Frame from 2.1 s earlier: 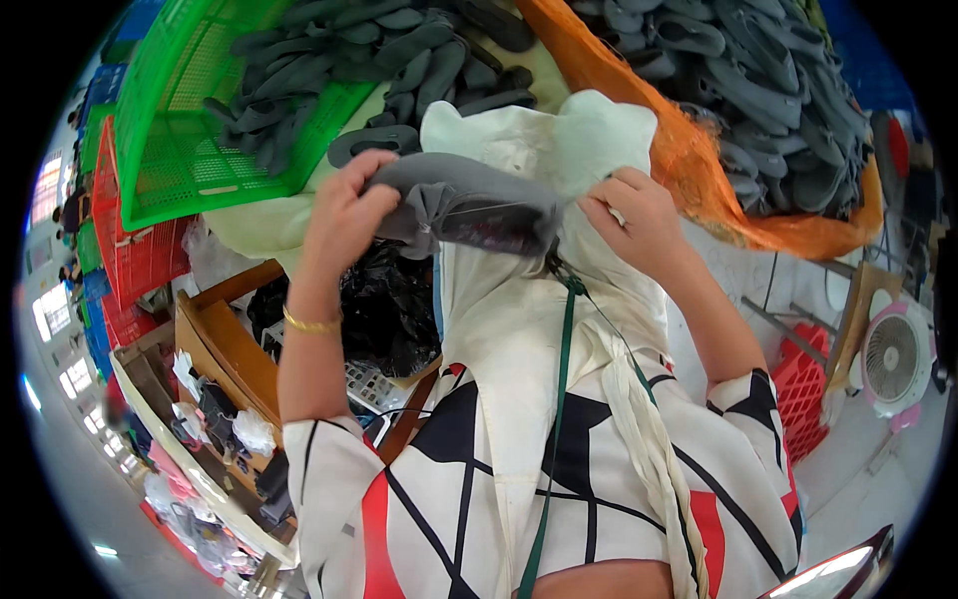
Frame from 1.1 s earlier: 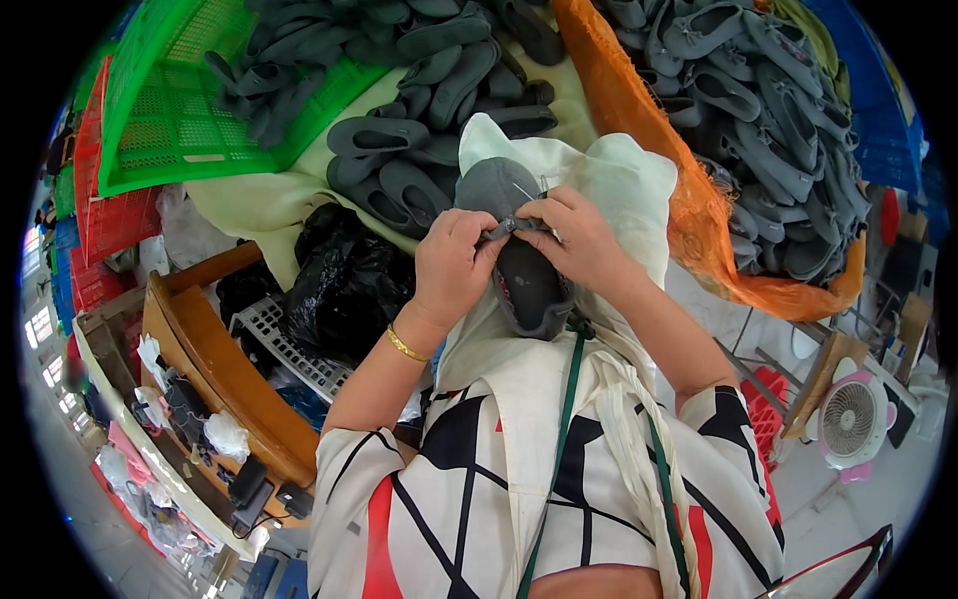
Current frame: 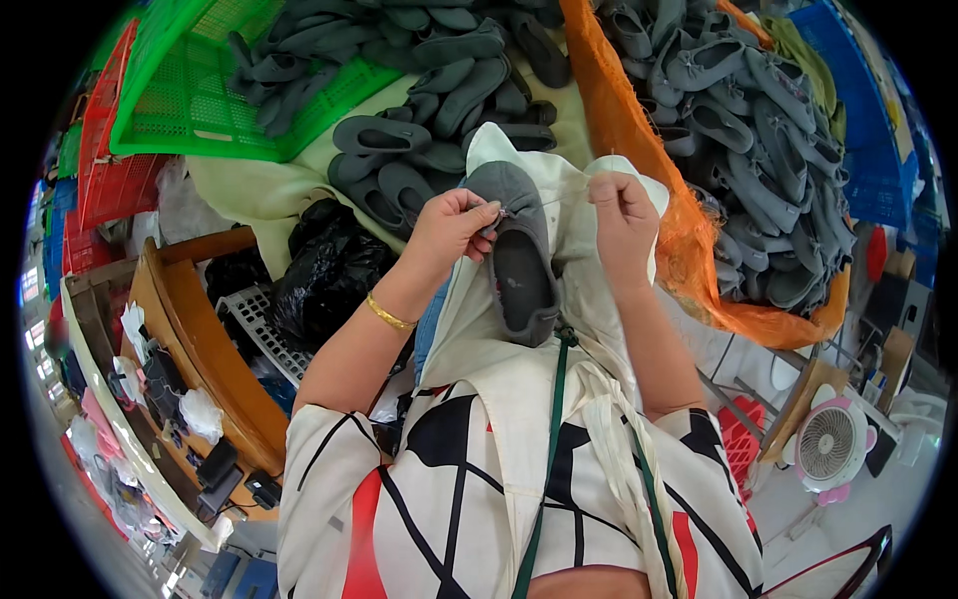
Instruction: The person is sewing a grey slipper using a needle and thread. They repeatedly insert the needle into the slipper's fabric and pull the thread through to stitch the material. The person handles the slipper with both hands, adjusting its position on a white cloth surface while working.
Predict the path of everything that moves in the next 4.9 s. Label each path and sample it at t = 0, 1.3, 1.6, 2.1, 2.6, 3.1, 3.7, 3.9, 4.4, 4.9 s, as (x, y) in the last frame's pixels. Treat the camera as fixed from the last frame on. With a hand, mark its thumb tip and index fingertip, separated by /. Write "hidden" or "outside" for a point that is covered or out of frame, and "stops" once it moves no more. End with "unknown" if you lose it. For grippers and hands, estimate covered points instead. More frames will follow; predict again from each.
needle with thread: (587, 186) (491, 304) (505, 348) (513, 228) (504, 225) (499, 224) (500, 222) (499, 221) (497, 214) (498, 208)
left hand: (496, 202)/(491, 214) (520, 227)/(498, 212) (524, 213)/(487, 204) (493, 208)/(485, 211) stops
right hand: (599, 178)/(594, 195) (499, 336)/(494, 326) (521, 366)/(508, 356) (527, 244)/(527, 245) (522, 248)/(518, 242) (510, 239)/(516, 235) (517, 236)/(521, 232) (517, 233)/(521, 230) (512, 232)/(515, 226) (510, 211)/(514, 213)

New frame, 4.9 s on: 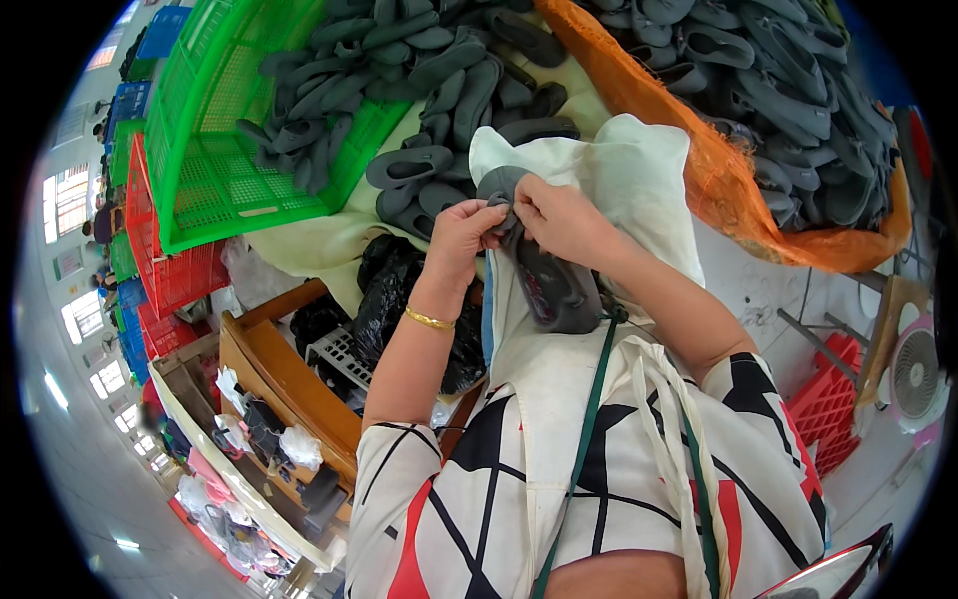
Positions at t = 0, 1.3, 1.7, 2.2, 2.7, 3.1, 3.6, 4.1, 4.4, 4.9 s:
grey slipper with bow: (542, 258) (540, 250) (544, 252) (535, 261) (553, 317) (566, 319) (569, 311) (561, 312) (563, 313) (570, 305)
needle with thread: (509, 205) (549, 170) (551, 122) (533, 174) (596, 252) (617, 268) (617, 272) (585, 262) (587, 259) (680, 242)
left hand: (500, 206)/(502, 210) (506, 207)/(505, 210) (513, 228)/(511, 201) (510, 216)/(511, 187) (568, 260)/(584, 248) (602, 261)/(585, 272) (580, 275)/(571, 276) (577, 262)/(576, 262) (580, 262)/(578, 265) (571, 261)/(557, 268)
right hand: (520, 205)/(527, 205) (570, 178)/(557, 167) (548, 134)/(551, 138) (543, 152)/(544, 189) (602, 266)/(590, 284) (615, 290)/(619, 286) (632, 280)/(628, 277) (598, 264)/(597, 258) (597, 252)/(595, 252) (684, 237)/(681, 248)

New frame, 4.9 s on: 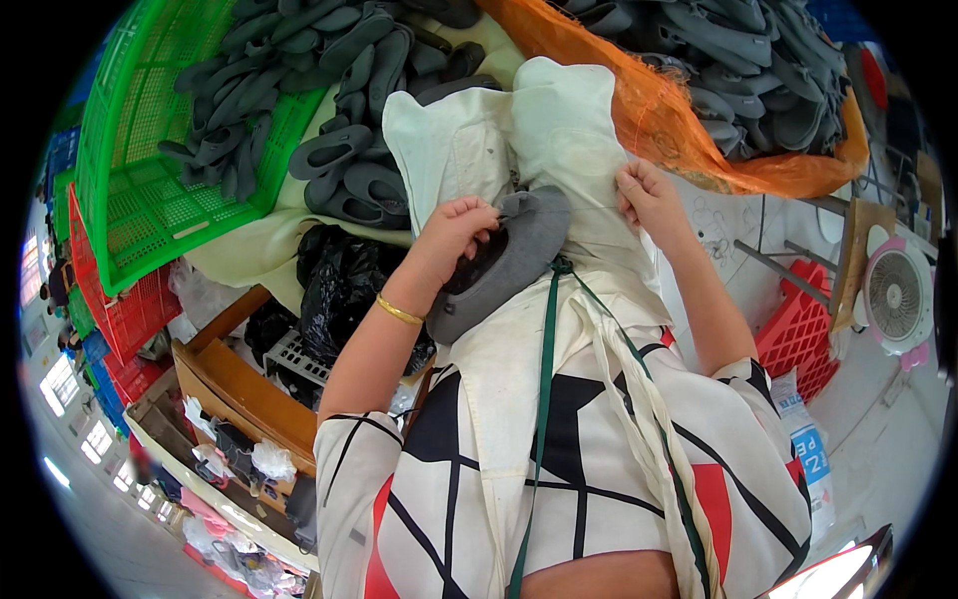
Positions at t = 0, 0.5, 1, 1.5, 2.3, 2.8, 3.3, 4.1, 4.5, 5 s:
needle with thread: (617, 180) (649, 182) (629, 343) (576, 229) (513, 190) (589, 154) (591, 153) (698, 139) (659, 154) (561, 199)
left hand: (499, 216)/(485, 226) (514, 214)/(496, 198) (535, 230)/(519, 239) (502, 223)/(501, 235) (511, 228)/(509, 225) (511, 226)/(510, 223) (516, 226)/(503, 228) (516, 216)/(513, 216) (517, 210)/(512, 209) (511, 200)/(503, 201)
right hand: (620, 174)/(618, 185) (662, 190)/(654, 193) (639, 345)/(620, 336) (587, 235)/(586, 234) (524, 184)/(524, 189) (594, 150)/(591, 155) (593, 152)/(592, 157) (712, 141)/(699, 131) (674, 151)/(665, 144) (576, 212)/(579, 209)

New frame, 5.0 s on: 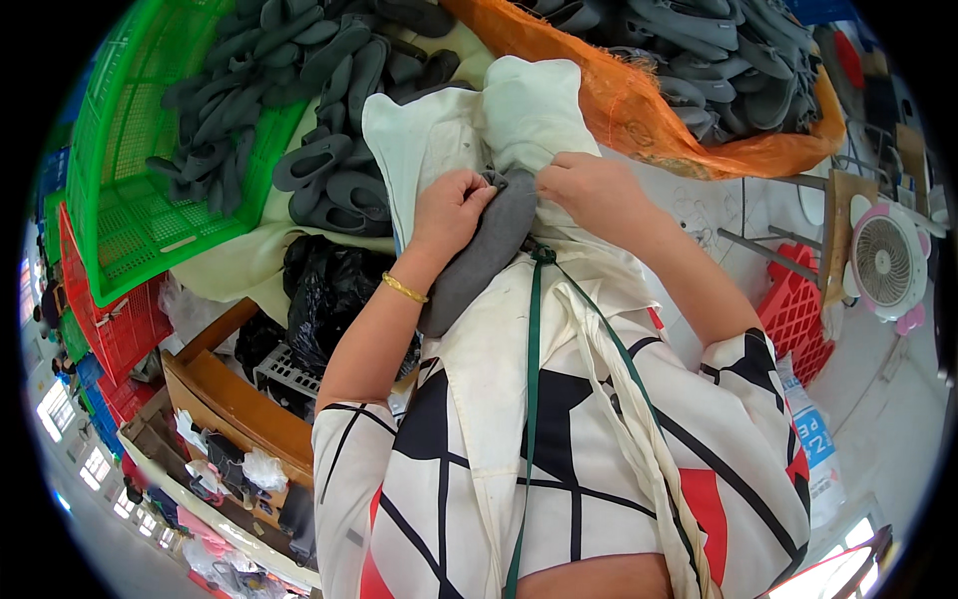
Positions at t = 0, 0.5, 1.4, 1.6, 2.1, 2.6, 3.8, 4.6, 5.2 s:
grey slipper with bow: (485, 252) (482, 254) (480, 259) (479, 258) (478, 254) (487, 248) (451, 222) stops
small black thread snips: (539, 252) (539, 255) (511, 188) (510, 188) (524, 215) (536, 240) stops
left hand: (488, 190)/(481, 192) (487, 187)/(485, 194) (491, 182)/(493, 192) (491, 182)/(493, 193) (484, 180)/(485, 190) (482, 206)/(486, 220) (509, 240)/(486, 244) (504, 243)/(485, 244) (502, 243)/(497, 230)
right hand: (552, 194)/(554, 192) (525, 238)/(560, 232) (514, 202)/(531, 191) (511, 200)/(529, 191) (514, 243)/(526, 217) (569, 176)/(569, 177) (503, 198)/(508, 177) (518, 219)/(529, 219) (514, 197)/(508, 181)

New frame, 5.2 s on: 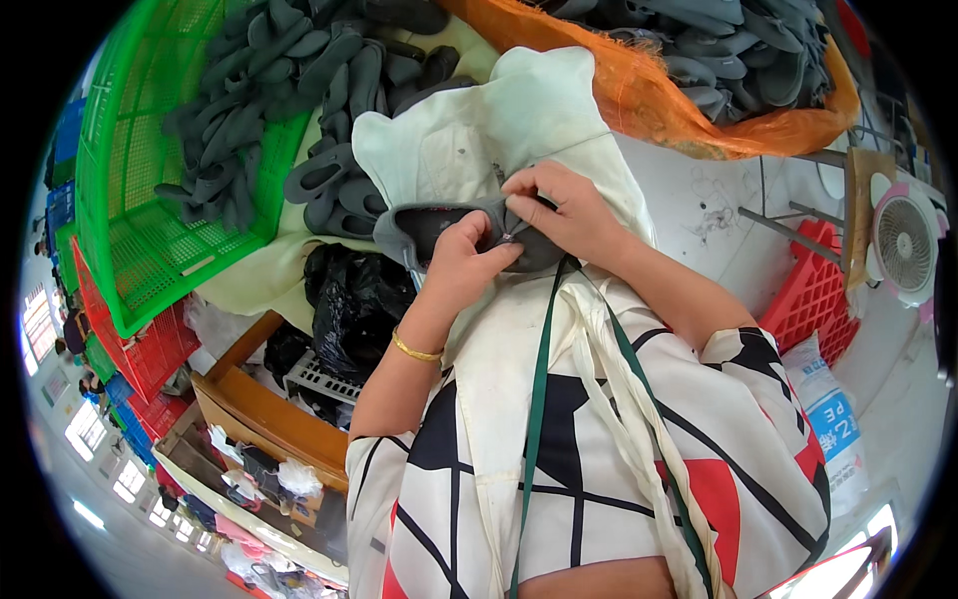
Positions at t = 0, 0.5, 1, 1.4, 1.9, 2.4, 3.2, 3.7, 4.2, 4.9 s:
grey slipper with bow: (467, 234) (467, 214) outside hidden hidden hidden hidden hidden hidden hidden
needle with thread: hidden hidden hidden hidden hidden hidden hidden (526, 198) (502, 246) (504, 251)
grey fabric bow: hidden hidden hidden hidden hidden (488, 196) (486, 213) (485, 243) (491, 260) (494, 266)
left hand: (514, 251)/(508, 237) (464, 220)/(474, 211) (438, 202)/(436, 195) (456, 214)/(454, 211) (509, 187)/(506, 187) (458, 192)/(455, 199) (486, 221)/(483, 207) (482, 253)/(478, 234) (489, 269)/(485, 250) (491, 276)/(486, 257)
right hand: (521, 205)/(513, 188) (516, 195)/(517, 183) (633, 14)/(609, 30) (634, 44)/(617, 58) (559, 148)/(557, 168) (510, 189)/(512, 184) (506, 203)/(501, 203) (528, 205)/(519, 205) (530, 245)/(513, 245) (530, 253)/(515, 259)

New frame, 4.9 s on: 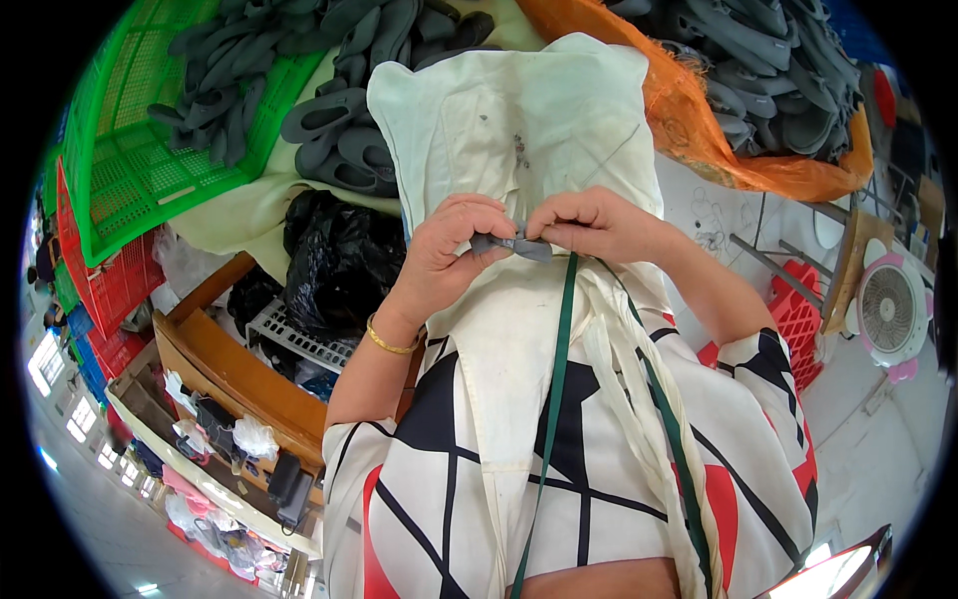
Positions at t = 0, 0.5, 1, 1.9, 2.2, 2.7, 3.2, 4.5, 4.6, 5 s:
needle with thread: (525, 231) (526, 250) (528, 250) hidden hidden (613, 134) hidden hidden hidden hidden
grey fabric bow: (512, 244) (515, 261) (519, 262) (510, 248) (506, 241) (501, 226) (500, 188) (526, 137) (517, 143) (529, 156)
plain grey slipper: hidden hidden hidden hidden hidden hidden hidden (438, 228) (448, 241) (452, 206)
left hand: (505, 253)/(507, 233) (511, 269)/(513, 253) (515, 269)/(517, 254) (525, 261)/(523, 245) (523, 252)/(520, 235) (504, 236)/(500, 223) (496, 184)/(496, 181) (423, 274)/(426, 258) (450, 284)/(451, 272) (480, 225)/(472, 194)
right hand: (552, 238)/(534, 240) (543, 255)/(535, 258) (548, 257)/(535, 259) (531, 252)/(512, 225) (528, 235)/(524, 219) (638, 102)/(628, 115) (529, 184)/(526, 173) (554, 134)/(551, 139) (547, 141)/(543, 144) (548, 156)/(542, 158)

